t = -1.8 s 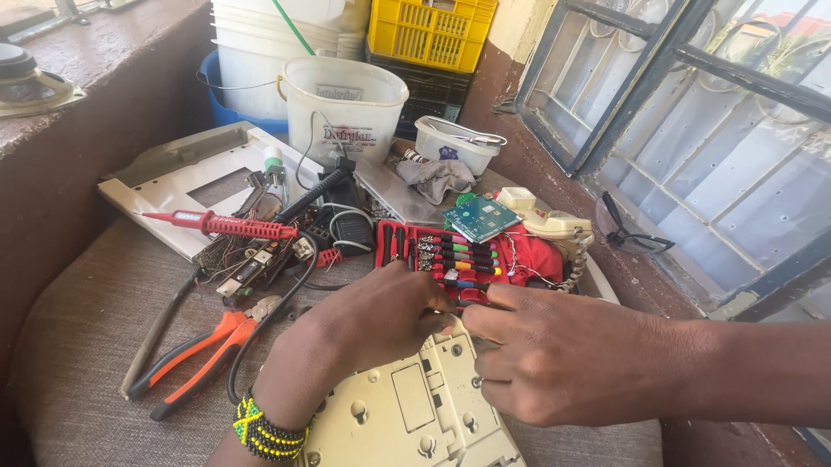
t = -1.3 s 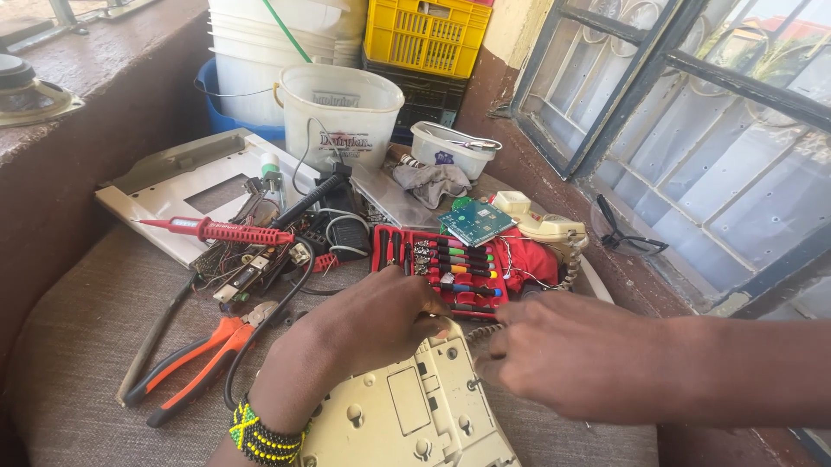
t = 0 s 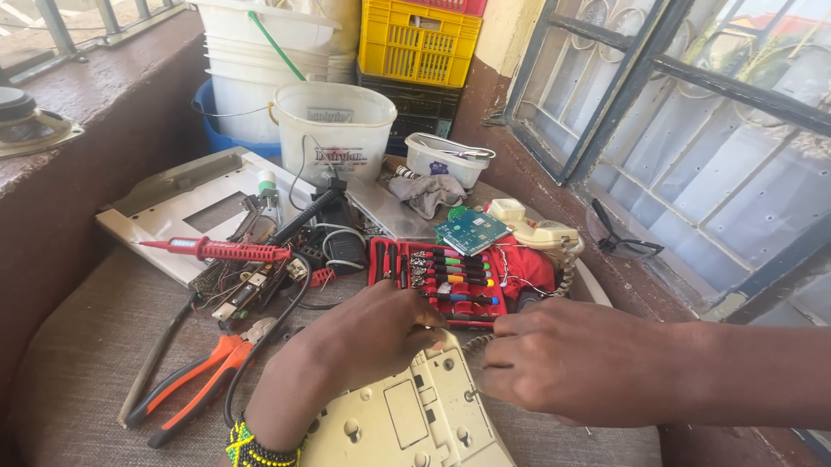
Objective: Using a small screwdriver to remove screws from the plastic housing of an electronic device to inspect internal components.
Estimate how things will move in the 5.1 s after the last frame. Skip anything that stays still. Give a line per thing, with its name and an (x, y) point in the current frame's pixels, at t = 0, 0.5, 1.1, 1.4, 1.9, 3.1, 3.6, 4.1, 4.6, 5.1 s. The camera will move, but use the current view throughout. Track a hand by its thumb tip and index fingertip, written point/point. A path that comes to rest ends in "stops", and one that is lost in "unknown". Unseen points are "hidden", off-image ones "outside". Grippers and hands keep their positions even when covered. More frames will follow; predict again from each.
right hand: (516, 370)/(512, 385) (515, 372)/(513, 387) (479, 403)/(519, 410) (499, 364)/(524, 374) (502, 389)/(519, 393) (488, 385)/(513, 389) (495, 412)/(530, 391) (527, 364)/(524, 382) (514, 370)/(513, 381) (504, 371)/(514, 381)

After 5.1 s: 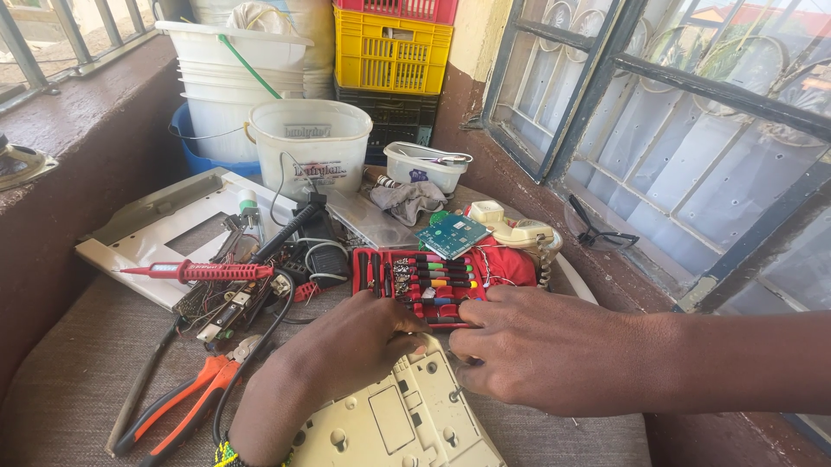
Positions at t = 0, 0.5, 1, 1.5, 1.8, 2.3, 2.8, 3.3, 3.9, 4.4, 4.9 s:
small black screwdriver with purple cap: hidden hidden hidden hidden hidden hidden (460, 339) (501, 356) (491, 350) (491, 347) (548, 392)
left hand: (423, 344)/(439, 336) (422, 342)/(445, 336) (425, 342)/(433, 338) (426, 342)/(439, 341) (426, 343)/(436, 336) (427, 345)/(435, 339) (424, 344)/(440, 342) (423, 341)/(433, 345) (480, 326)/(500, 298) (524, 362)/(506, 333) (492, 324)/(503, 324)
right hand: (484, 369)/(495, 378) (483, 355)/(497, 378) (478, 394)/(512, 395) (486, 364)/(502, 384) (478, 375)/(501, 388) (519, 387)/(498, 417) (455, 378)/(445, 349) (483, 379)/(485, 342) (489, 370)/(453, 345) (466, 385)/(458, 366) (492, 397)/(504, 391)

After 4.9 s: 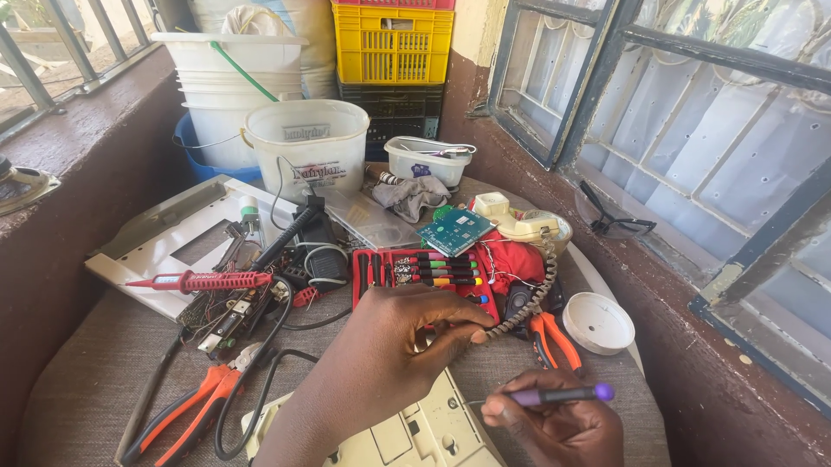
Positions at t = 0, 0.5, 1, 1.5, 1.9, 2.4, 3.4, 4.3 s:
small black screwdriver with purple cap: (552, 396) (535, 442) (547, 427) (534, 382) (507, 382) (496, 352) (455, 336) (482, 336)
left hand: (482, 330)/(494, 329) (477, 330)/(493, 326) (477, 331)/(493, 334) (450, 343)/(460, 342) (488, 363)/(507, 353) (516, 361)/(488, 345) (464, 326)/(475, 285) (508, 355)/(509, 317)
right hand: (493, 402)/(506, 395) (477, 411)/(495, 413) (496, 429)/(508, 419) (488, 405)/(503, 370) (479, 401)/(476, 386) (469, 396)/(463, 376) (457, 361)/(451, 378) (455, 394)/(447, 380)

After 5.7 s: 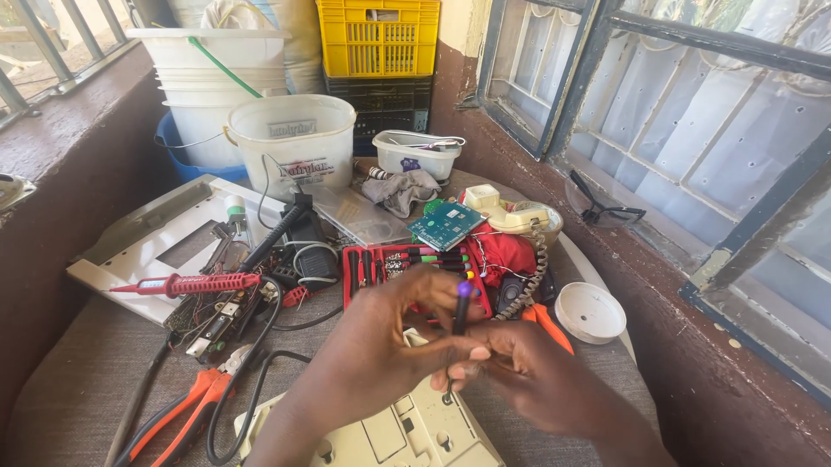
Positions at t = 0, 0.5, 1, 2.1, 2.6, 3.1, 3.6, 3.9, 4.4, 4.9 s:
small black screwdriver with purple cap: (460, 322) (442, 327) (441, 331) (434, 339) (447, 340) (464, 340) (431, 335) (438, 334) (460, 344) (462, 335)
left hand: (484, 355)/(469, 310) (476, 340)/(423, 318) (476, 337)/(466, 308) (451, 341)/(476, 316) (465, 358)/(483, 320) (490, 367)/(461, 333) (471, 336)/(466, 325) (462, 341)/(481, 306) (481, 374)/(506, 309) (480, 372)/(479, 318)
right hand: (468, 357)/(416, 346) (448, 362)/(442, 379) (438, 373)/(431, 362) (444, 375)/(438, 401) (445, 380)/(430, 369) (450, 381)/(445, 390) (436, 379)/(428, 368) (450, 369)/(435, 379) (455, 386)/(439, 392) (456, 373)/(433, 378)

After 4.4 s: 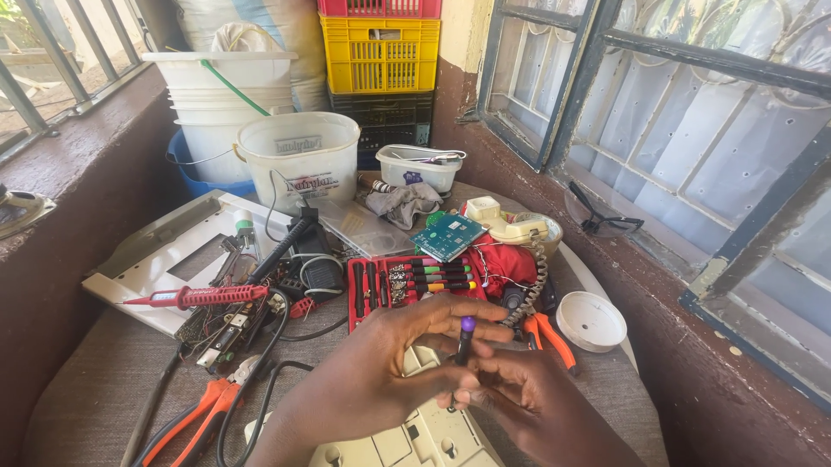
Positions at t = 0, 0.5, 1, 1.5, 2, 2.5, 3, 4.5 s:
small black screwdriver with purple cap: (464, 352) (465, 343) (448, 338) (453, 341) (467, 327) (473, 346) (484, 363) (488, 352)
left hand: (483, 380)/(507, 318) (483, 379)/(481, 327) (478, 360)/(464, 352) (473, 350)/(452, 357) (488, 350)/(461, 336) (480, 361)/(473, 348) (490, 382)/(492, 361) (496, 392)/(498, 340)
right hand: (459, 393)/(443, 399) (460, 380)/(438, 386) (443, 387)/(445, 389) (448, 389)/(439, 384) (453, 383)/(439, 361) (452, 394)/(465, 379) (457, 398)/(450, 396) (453, 398)/(447, 390)

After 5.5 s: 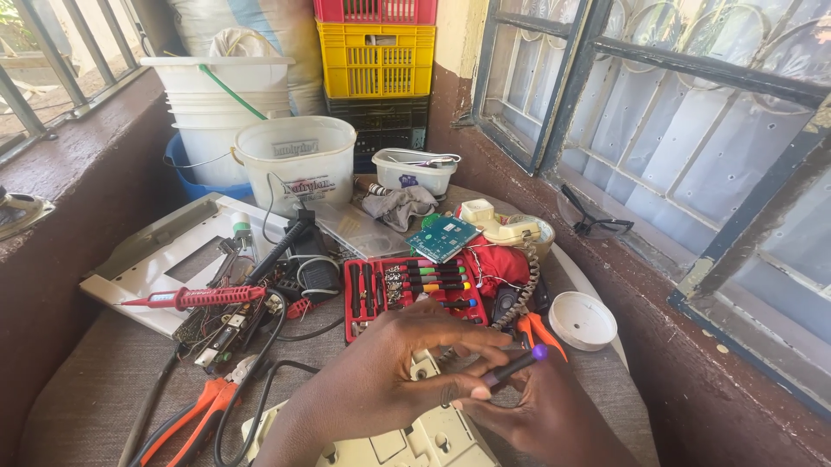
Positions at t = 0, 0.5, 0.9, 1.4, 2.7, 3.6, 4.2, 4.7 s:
small black screwdriver with purple cap: (506, 371) (465, 351) (469, 358) (459, 356) (450, 349) (451, 349) (447, 342) (446, 337)
left hand: (492, 393)/(513, 351) (487, 357)/(454, 356) (485, 360)/(515, 338) (499, 380)/(516, 340) (481, 390)/(472, 316) (471, 373)/(467, 307) (470, 367)/(456, 307) (471, 365)/(455, 308)
right hand: (456, 399)/(453, 376) (437, 432)/(447, 396) (457, 391)/(418, 355) (458, 381)/(428, 338) (453, 376)/(450, 389) (452, 378)/(418, 378) (440, 391)/(436, 387) (442, 390)/(430, 379)

